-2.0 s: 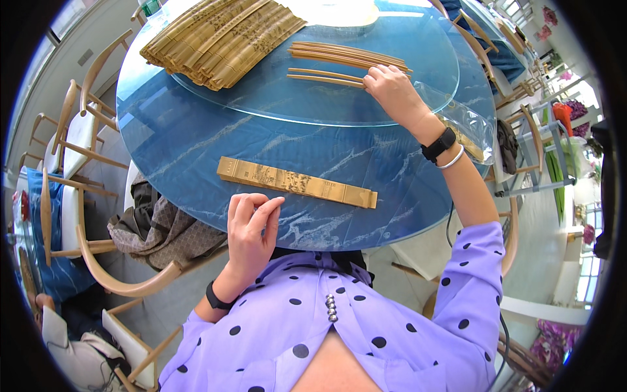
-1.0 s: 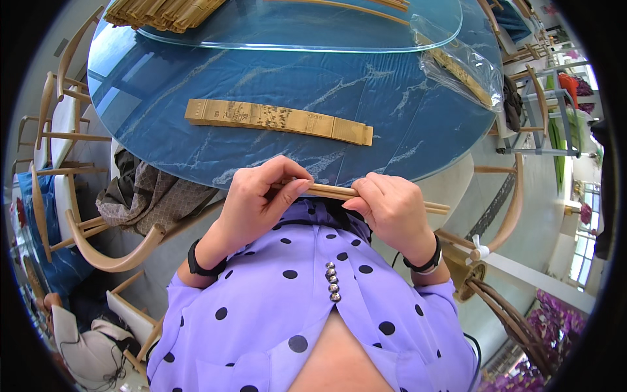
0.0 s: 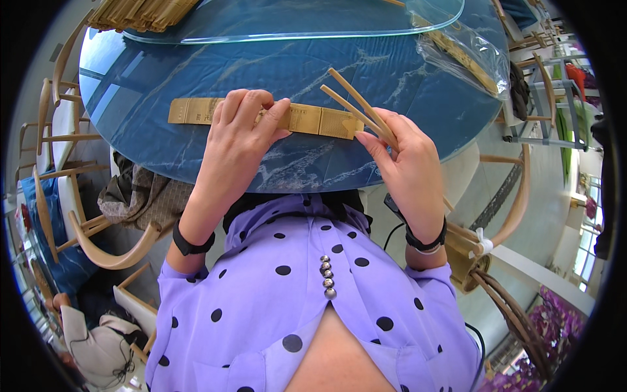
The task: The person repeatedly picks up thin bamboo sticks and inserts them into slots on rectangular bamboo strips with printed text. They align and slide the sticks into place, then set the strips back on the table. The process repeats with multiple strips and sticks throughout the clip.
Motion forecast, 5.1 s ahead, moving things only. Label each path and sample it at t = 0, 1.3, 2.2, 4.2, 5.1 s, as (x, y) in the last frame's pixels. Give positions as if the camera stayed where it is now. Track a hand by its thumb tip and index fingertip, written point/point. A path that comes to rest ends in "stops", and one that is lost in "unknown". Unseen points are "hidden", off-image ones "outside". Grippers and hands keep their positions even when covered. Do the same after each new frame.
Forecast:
pair of bamboo chopsticks: (390, 137) (368, 163) (367, 159) (342, 167) (284, 141)
gold printed chopstick sleeve: (266, 116) (247, 140) (248, 141) (214, 102) (151, 105)
left hand: (281, 135)/(285, 104) (330, 192)/(323, 150) (324, 176)/(314, 156) (257, 129)/(281, 146) (176, 118)/(208, 106)
right hand: (361, 134)/(373, 118) (332, 177)/(326, 176) (327, 172)/(324, 167) (321, 174)/(326, 145) (346, 182)/(341, 148)

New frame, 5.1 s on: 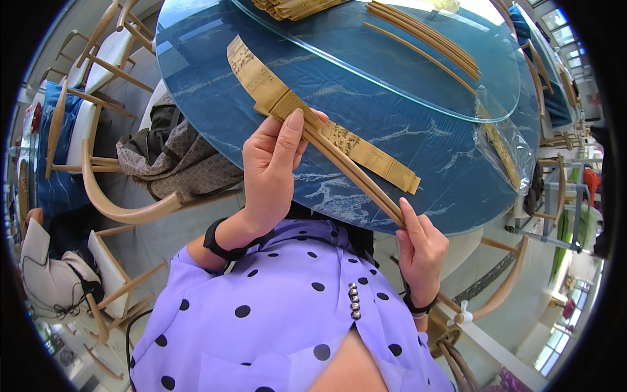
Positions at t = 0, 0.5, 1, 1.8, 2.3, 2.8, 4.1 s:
pair of bamboo chopsticks: (355, 173) (366, 176) (352, 184) (350, 189) (345, 183) (335, 185) (394, 180)
gold printed chopstick sleeve: (266, 86) (300, 84) (277, 99) (272, 98) (257, 93) (252, 84) (288, 121)
left hand: (293, 112)/(322, 117) (306, 117)/(341, 130) (290, 108)/(323, 129) (293, 118)/(326, 134) (264, 99)/(305, 114) (267, 96)/(305, 118) (325, 147)/(333, 151)
right hand: (392, 226)/(401, 197) (390, 234)/(400, 210) (383, 237)/(392, 213) (373, 239)/(384, 213) (379, 246)/(390, 223) (360, 248)/(375, 225) (451, 209)/(445, 199)

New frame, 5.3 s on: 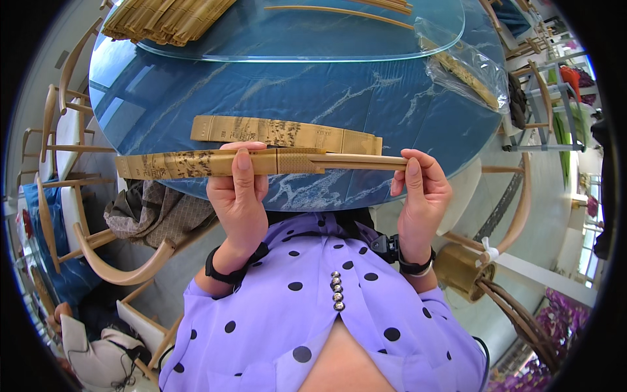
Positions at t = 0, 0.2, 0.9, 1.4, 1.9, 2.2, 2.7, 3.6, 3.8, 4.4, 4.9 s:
pair of bamboo chopsticks: (348, 162) (354, 159) (380, 158) (372, 156) (323, 180) (323, 184) (314, 196) (310, 210) (311, 206) (310, 208) hidden
gold printed chopstick sleeve: (223, 163) (224, 162) (224, 156) (213, 148) (193, 105) (196, 115) (204, 118) (225, 119) (229, 116) (245, 118) (256, 121)
left hand: (236, 152)/(260, 146) (229, 156)/(255, 146) (270, 150)/(294, 142) (260, 142)/(283, 137) (212, 128)/(235, 136) (218, 139)/(238, 128) (203, 119)/(243, 125) (230, 128)/(264, 140) (238, 128)/(270, 143) (251, 127)/(281, 143) (264, 129)/(289, 151)
right hand: (414, 160)/(400, 149) (422, 160)/(403, 142) (431, 161)/(419, 153) (415, 159)/(405, 152) (353, 206)/(344, 189) (355, 208)/(345, 192) (334, 225)/(331, 203) (324, 228)/(317, 215) (321, 225)/(318, 214) (316, 217)/(318, 208) (318, 217)/(317, 207)

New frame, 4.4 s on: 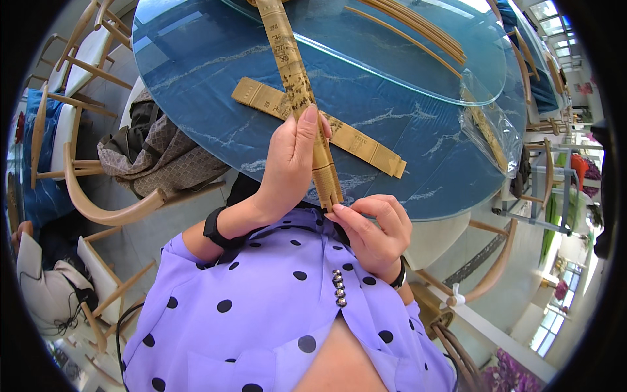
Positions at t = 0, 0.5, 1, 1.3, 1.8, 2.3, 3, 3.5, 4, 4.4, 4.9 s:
gold printed chopstick sleeve: (302, 98) (311, 105) (322, 109) (326, 110) (320, 102) (320, 94) (315, 92) (333, 70) outside outside hidden
left hand: (309, 109)/(324, 135) (319, 116)/(329, 145) (330, 115)/(331, 145) (332, 118)/(334, 150) (328, 116)/(333, 149) (327, 118)/(333, 150) (322, 102)/(329, 136) (335, 116)/(328, 133) outside outside (239, 73)/(244, 55)
right hand: (331, 214)/(339, 206) (332, 215)/(339, 205) (330, 216)/(338, 204) (328, 216)/(337, 206) (327, 210)/(341, 204) (318, 218)/(324, 203) (319, 206)/(333, 197) (318, 200)/(333, 189) (432, 135)/(441, 129) (422, 59)/(431, 49) (417, 40)/(424, 36)

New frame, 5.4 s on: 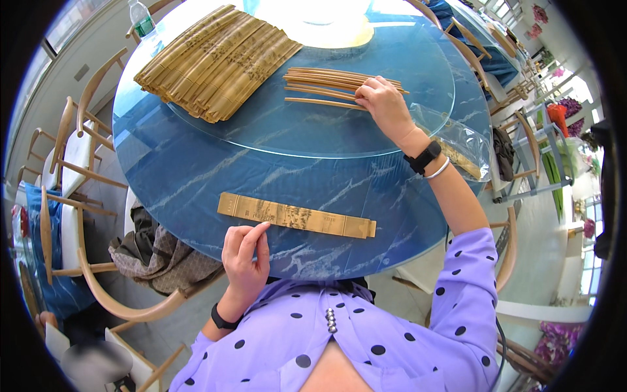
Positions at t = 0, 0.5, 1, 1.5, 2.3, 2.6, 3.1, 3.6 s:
pair of bamboo chopsticks: (345, 99) (345, 100) (348, 116) (337, 224) (356, 247) (371, 277) (399, 255) (399, 250)
left hand: (261, 234)/(265, 224) (265, 232)/(268, 223) (267, 233)/(269, 224) (229, 227)/(247, 233) (259, 247)/(251, 263) (314, 262)/(304, 262) (343, 237)/(350, 209) (336, 235)/(346, 216)
right hand: (358, 101)/(361, 97) (350, 110)/(355, 105) (360, 121)/(365, 116) (324, 233)/(332, 226) (331, 264)/(348, 242) (359, 282)/(358, 264) (380, 248)/(387, 245) (379, 240)/(378, 230)

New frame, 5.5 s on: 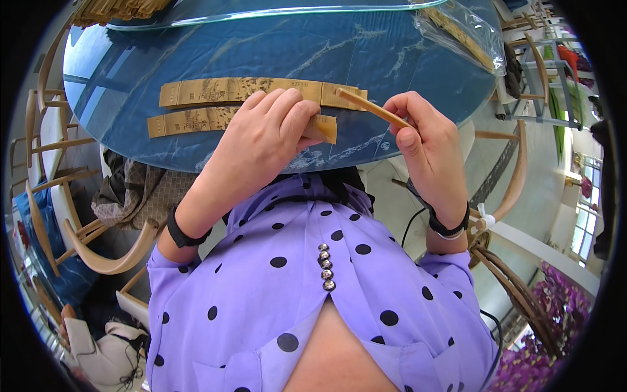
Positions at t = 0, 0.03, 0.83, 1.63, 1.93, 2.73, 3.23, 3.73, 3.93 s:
pair of bamboo chopsticks: (404, 124) (408, 129) (392, 146) (372, 149) (335, 147) (312, 122) (310, 123) stops
gold printed chopstick sleeve: (241, 121) (240, 121) (242, 114) (245, 92) (221, 77) (162, 80) (180, 74) (175, 77) (175, 79)
left hand: (310, 142)/(314, 110) (310, 141)/(312, 109) (315, 138)/(313, 107) (281, 123)/(305, 117) (258, 111)/(287, 99) (188, 94)/(223, 79) (200, 91)/(244, 98) (180, 91)/(216, 84) (194, 90)/(224, 89)
right hand: (364, 135)/(388, 123) (367, 138)/(393, 124) (382, 148)/(383, 142) (357, 139)/(351, 148) (326, 147)/(319, 154) (379, 166)/(375, 138) (365, 170)/(361, 142) stops

